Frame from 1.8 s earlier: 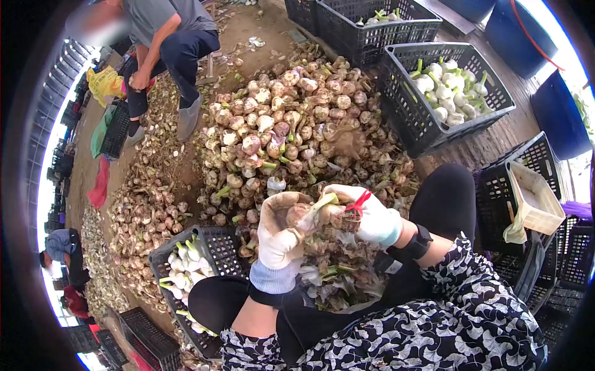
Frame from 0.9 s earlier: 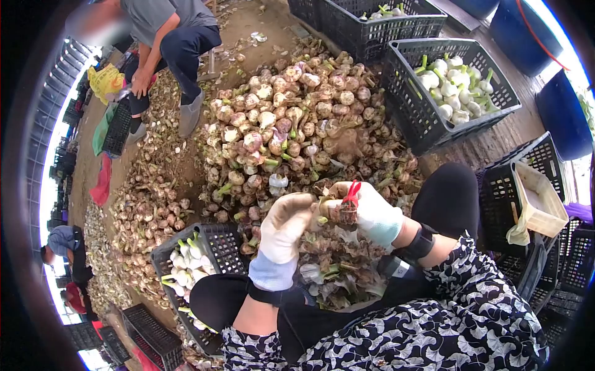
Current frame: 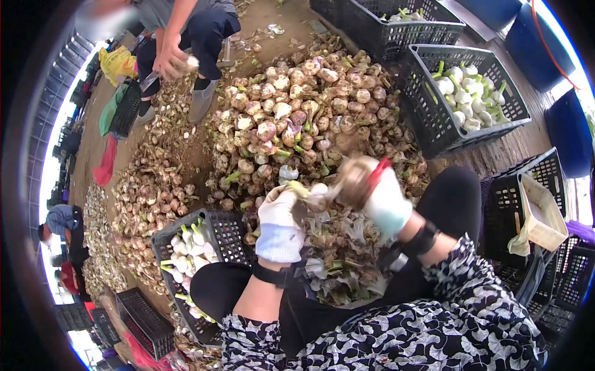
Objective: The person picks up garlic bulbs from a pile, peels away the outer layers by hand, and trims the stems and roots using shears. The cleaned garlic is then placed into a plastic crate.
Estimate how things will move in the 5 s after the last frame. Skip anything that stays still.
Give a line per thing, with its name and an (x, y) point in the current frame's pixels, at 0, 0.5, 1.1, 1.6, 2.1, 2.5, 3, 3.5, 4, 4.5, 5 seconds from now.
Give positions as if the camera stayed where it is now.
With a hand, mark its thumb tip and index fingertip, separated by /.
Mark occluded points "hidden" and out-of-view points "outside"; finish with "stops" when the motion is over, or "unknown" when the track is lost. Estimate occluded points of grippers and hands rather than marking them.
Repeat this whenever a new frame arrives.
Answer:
garlic bulb with green stem and loose skin: (317, 196) (325, 192) (317, 201) (362, 176) (336, 182) (353, 185) (329, 204) (335, 208) (320, 197) stops
brown garlic bulb with dirty roots: (354, 188) (413, 204) (411, 181) (407, 160) (382, 190) (406, 187) (364, 221) (377, 222) (351, 206) stops
red-handled shears: (377, 175) (435, 180) (347, 223) (428, 150) (405, 178) (431, 170) (388, 221) (405, 224) (370, 212) (377, 203) (377, 207)
left hand: (296, 192)/(299, 189) (289, 183)/(298, 178) (309, 190)/(313, 184) (323, 212)/(327, 201) (338, 198)/(343, 198) (321, 207)/(322, 194) (318, 211)/(322, 197) (329, 225)/(323, 185) (326, 211)/(308, 180) (304, 202)/(304, 183) (304, 198)/(305, 191)
right hand: (349, 186)/(346, 184) (373, 214)/(366, 200) (326, 214)/(327, 183) (396, 155)/(389, 146) (373, 175)/(365, 163) (393, 177)/(378, 169) (353, 220)/(351, 210) (370, 228)/(362, 210) (341, 208)/(338, 182) (343, 197)/(339, 191) (341, 203)/(339, 192)

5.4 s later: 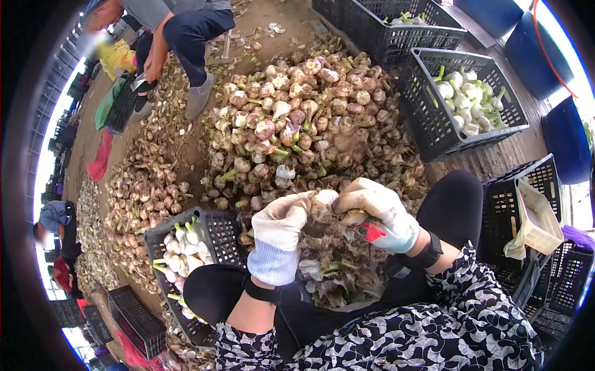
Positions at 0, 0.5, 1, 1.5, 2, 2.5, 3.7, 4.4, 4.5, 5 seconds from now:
garlic bulb with green stem and loose skin: (324, 206) (326, 202) (331, 201) (331, 204) (327, 204) (323, 210) (330, 217) (349, 188) (346, 191) (320, 209)
brown garlic bulb with dirty roots: (355, 219) (356, 213) (372, 204) (363, 210) (350, 207) (350, 211) (358, 211) (378, 180) (377, 183) (356, 198)
red-handled shears: (374, 232) (373, 226) (394, 201) (381, 218) (365, 214) (368, 214) (376, 210) (393, 164) (391, 166) (373, 180)
left hand: (302, 202)/(310, 195) (306, 209)/(311, 195) (306, 204)/(309, 192) (338, 209)/(321, 183) (313, 203)/(312, 193) (309, 203)/(311, 198) (312, 217)/(315, 205) (337, 232)/(339, 223) (325, 221)/(326, 208) (298, 205)/(300, 202)
right hand: (346, 226)/(343, 210) (348, 215)/(346, 199) (356, 200)/(355, 188) (354, 213)/(352, 193) (343, 205)/(346, 188) (341, 208)/(342, 194) (345, 211)/(344, 198) (377, 171)/(356, 165) (366, 179)/(351, 172) (346, 195)/(338, 185)

